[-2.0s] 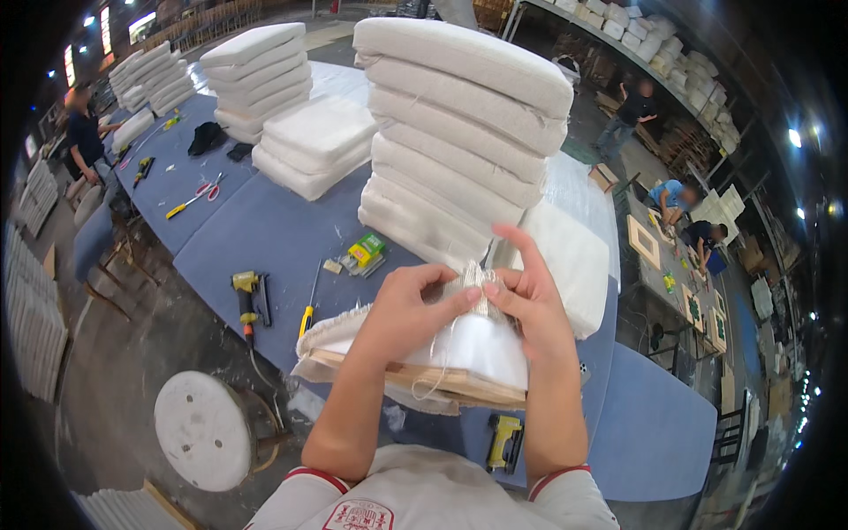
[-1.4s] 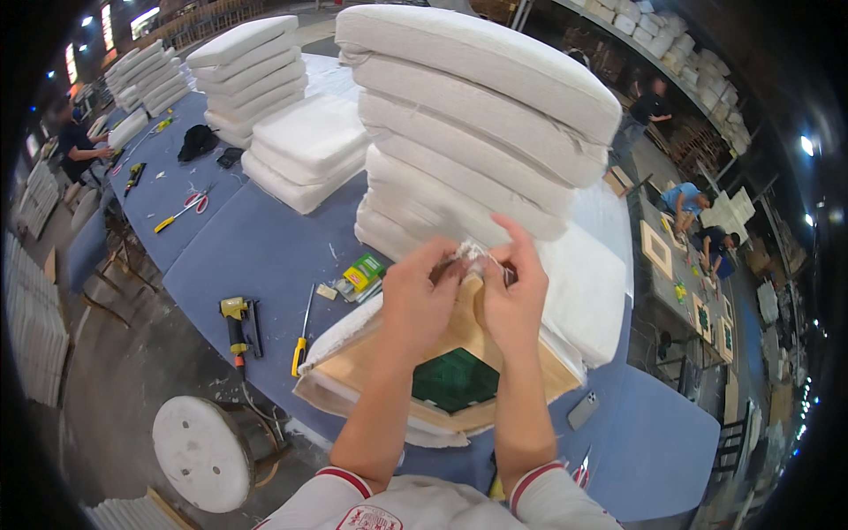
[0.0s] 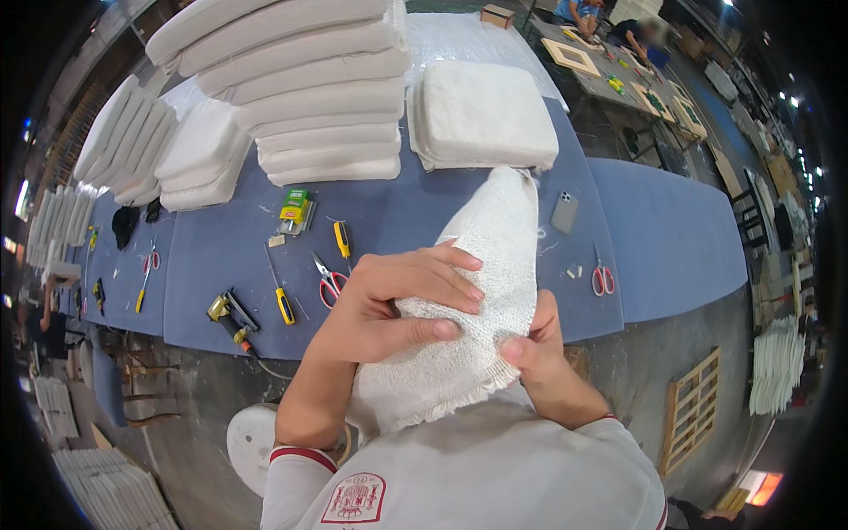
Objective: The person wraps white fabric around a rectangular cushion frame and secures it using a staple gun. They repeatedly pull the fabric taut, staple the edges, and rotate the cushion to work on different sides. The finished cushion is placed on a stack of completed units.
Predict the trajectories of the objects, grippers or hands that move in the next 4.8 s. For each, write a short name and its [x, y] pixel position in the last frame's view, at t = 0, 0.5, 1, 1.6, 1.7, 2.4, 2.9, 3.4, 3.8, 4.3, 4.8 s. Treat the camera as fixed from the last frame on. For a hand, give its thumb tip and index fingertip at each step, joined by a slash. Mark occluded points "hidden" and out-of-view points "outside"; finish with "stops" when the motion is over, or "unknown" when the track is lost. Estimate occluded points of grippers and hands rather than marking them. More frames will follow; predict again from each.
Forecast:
white fabric-covered cushion with wooden frame: [470, 298] [469, 300] [439, 286] [447, 285] [447, 287] [523, 339] [455, 315] [431, 303] [418, 327] [421, 331] [413, 348]
yellow and black pneumatic staple gun: [524, 303] [524, 303] [524, 303] [524, 303] [524, 303] [552, 310] [600, 322] [527, 382] [526, 311] [537, 282] [537, 276]
left hand: [444, 352]/[469, 309] [449, 379]/[457, 347] [429, 381]/[361, 297] [394, 385]/[289, 326] [417, 396]/[304, 347] [577, 355]/[555, 308] [454, 352]/[390, 297] [418, 368]/[363, 304] [420, 345]/[348, 298] [439, 359]/[367, 328] [519, 311]/[480, 244]
right hand: [496, 342]/[478, 338] [476, 346]/[463, 361] [416, 376]/[433, 374] [567, 293]/[576, 281] [556, 295]/[564, 281] [524, 297]/[526, 280] [570, 341]/[549, 324] [503, 378]/[493, 357] [508, 324]/[505, 311] [514, 326]/[522, 281] [513, 322]/[522, 274]

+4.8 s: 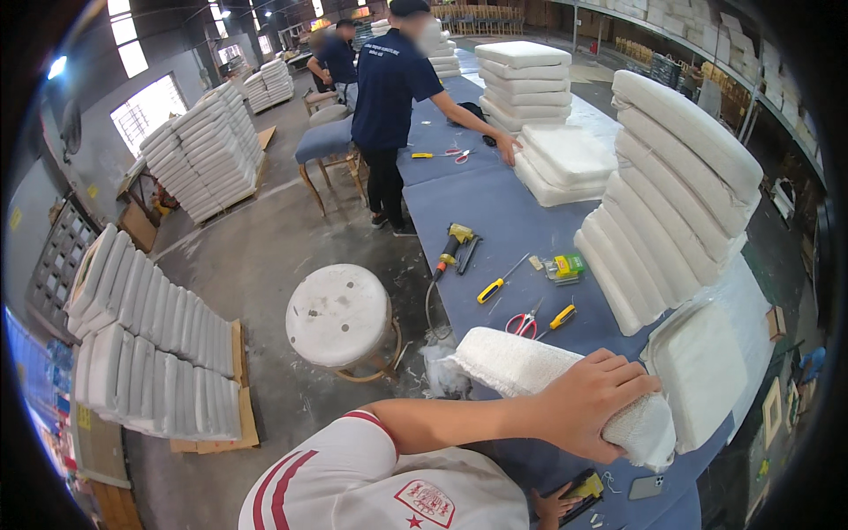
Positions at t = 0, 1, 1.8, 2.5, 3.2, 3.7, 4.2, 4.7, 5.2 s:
white fabric-covered cushion with wooden frame: [563, 387] [576, 394] [562, 406] [606, 441] [574, 409] [575, 417] [570, 395] [608, 417] [611, 419]
left hand: [612, 447]/[656, 386] [615, 475]/[671, 424] [595, 484]/[663, 441] [507, 424]/[543, 351] [606, 460]/[660, 418] [550, 409]/[600, 402] [584, 392]/[602, 380] [600, 394]/[614, 385] [618, 386]/[621, 381]
right hand: [529, 492]/[576, 482] [528, 492]/[575, 483] [535, 496]/[575, 485] [661, 485]/[706, 462] [656, 483]/[682, 461] [653, 477]/[670, 457] [641, 436]/[653, 404] [632, 429]/[642, 413] [644, 420]/[647, 416]

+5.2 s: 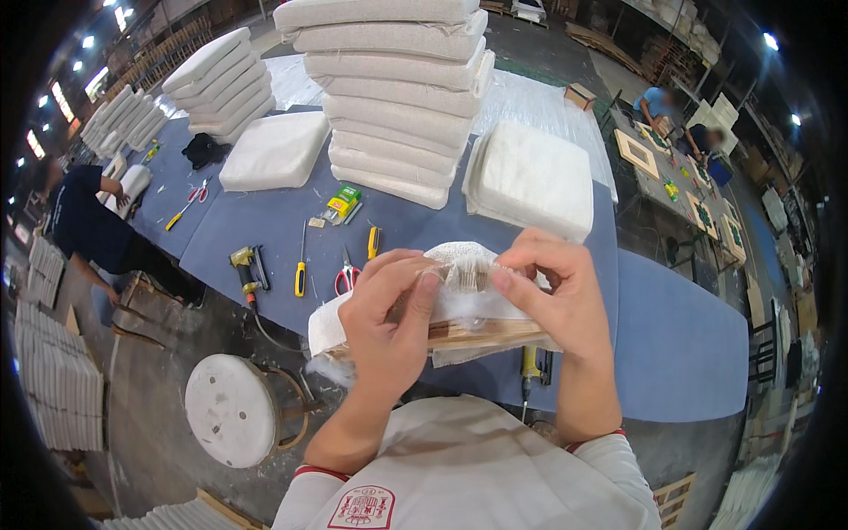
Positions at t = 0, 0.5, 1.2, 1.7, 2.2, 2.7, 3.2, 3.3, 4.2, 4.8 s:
white fabric-covered cushion with wooden frame: [457, 307] [449, 305] [512, 321] [502, 335] [518, 324] [497, 324] [479, 331] [474, 333] [411, 283] [429, 274]
yellow and black pneumatic staple gun: [534, 364] [534, 364] hidden hidden hidden hidden hidden hidden [532, 339] [510, 319]
left hand: [433, 276]/[433, 268] [456, 338]/[458, 323] [492, 380]/[504, 347] [485, 406]/[521, 358] [484, 401]/[507, 369] [476, 406]/[498, 325] [477, 415]/[451, 302] [481, 420]/[444, 305] [389, 270]/[349, 231] [419, 255]/[376, 216]
right hand: [491, 280]/[491, 273] [499, 335]/[509, 322] [530, 386]/[509, 405] [529, 413]/[508, 339] [521, 387]/[494, 341] [489, 428]/[477, 355] [504, 404]/[490, 362] [500, 400]/[484, 365] [524, 357]/[540, 331] [471, 345]/[475, 321]

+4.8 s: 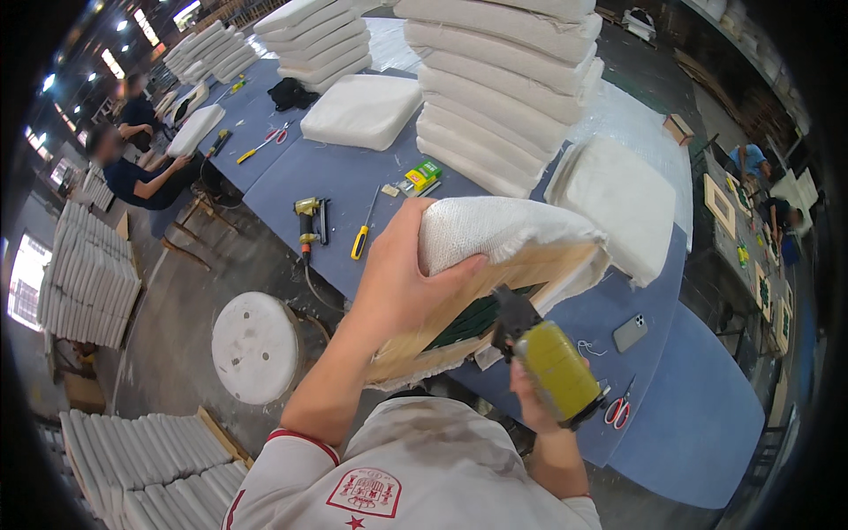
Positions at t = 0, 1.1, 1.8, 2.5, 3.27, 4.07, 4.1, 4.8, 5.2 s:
white fabric-covered cushion with wooden frame: [484, 285] [519, 298] [474, 313] [527, 336] [589, 320] [573, 320] [573, 320] [574, 304] [570, 306]
yellow and black pneumatic staple gun: [550, 360] [514, 365] [562, 402] [577, 404] [599, 406] [599, 406] [599, 406] [574, 394] [622, 350]
left hand: [478, 262]/[443, 209] [437, 287]/[456, 227] [520, 289]/[534, 222] [412, 350]/[408, 314] [633, 302]/[640, 283] [613, 329]/[645, 295] [613, 329]/[645, 295] [615, 315]/[646, 282] [601, 306]/[641, 269]
right hand: [504, 365]/[516, 343] [491, 381]/[502, 346] [550, 417]/[576, 396] [633, 360]/[623, 337] [607, 328]/[611, 312] [592, 343]/[599, 322] [594, 343]/[600, 322] [567, 404]/[582, 389] [601, 352]/[612, 341]

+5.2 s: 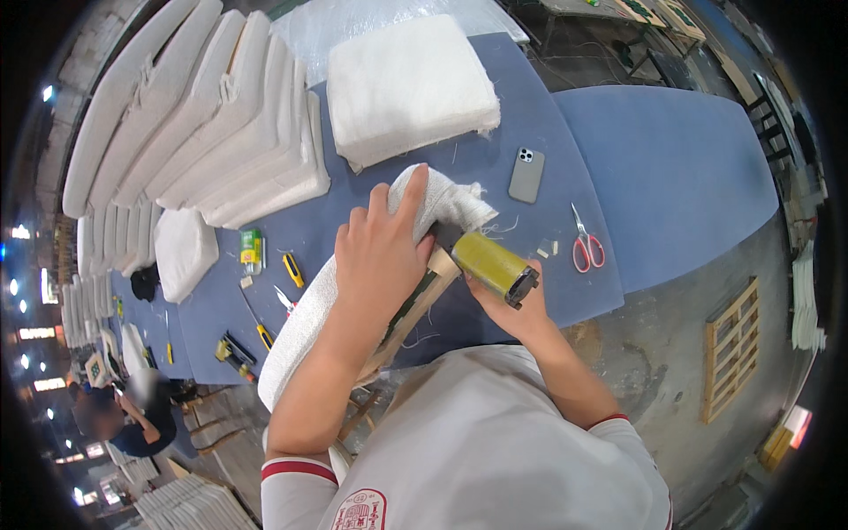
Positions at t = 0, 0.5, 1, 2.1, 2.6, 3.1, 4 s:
yellow and black pneumatic staple gun: [488, 262] [466, 259] [436, 265] [440, 270] [432, 271] [424, 288] [411, 298]
left hand: [421, 244]/[420, 169] [404, 247]/[401, 168] [345, 190]/[330, 176] [370, 249]/[388, 178] [346, 218]/[332, 183] [357, 262]/[367, 199] [343, 266]/[345, 218]
right hand: [468, 283]/[470, 260] [451, 277]/[453, 258] [419, 277]/[421, 243] [414, 289]/[420, 244] [411, 282]/[411, 237] [406, 297]/[404, 252] [395, 301]/[392, 259]

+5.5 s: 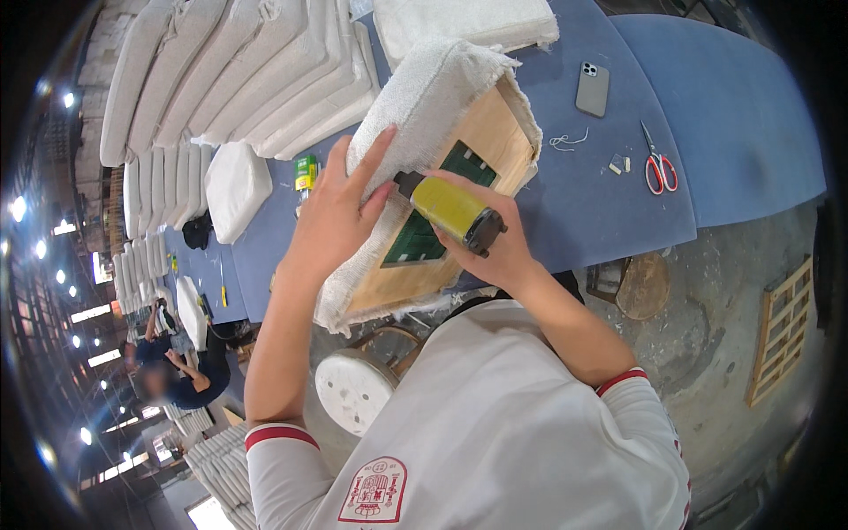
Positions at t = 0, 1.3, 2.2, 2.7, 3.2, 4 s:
white fabric-covered cushion with wooden frame: [424, 185] [409, 190] [414, 184] [410, 192] [411, 189] [400, 201]
yellow and black pneumatic staple gun: [449, 209] [422, 240] [422, 234] [405, 257] [390, 274] [393, 291]
left hand: [384, 190]/[389, 130] [363, 217]/[359, 158] [344, 197]/[333, 160] [355, 239]/[348, 182] [351, 254]/[347, 183] [345, 268]/[337, 217]
right hand: [440, 230]/[428, 173] [416, 253]/[403, 207] [415, 254]/[404, 205] [403, 274]/[389, 230] [393, 289]/[376, 249] [395, 299]/[373, 260]

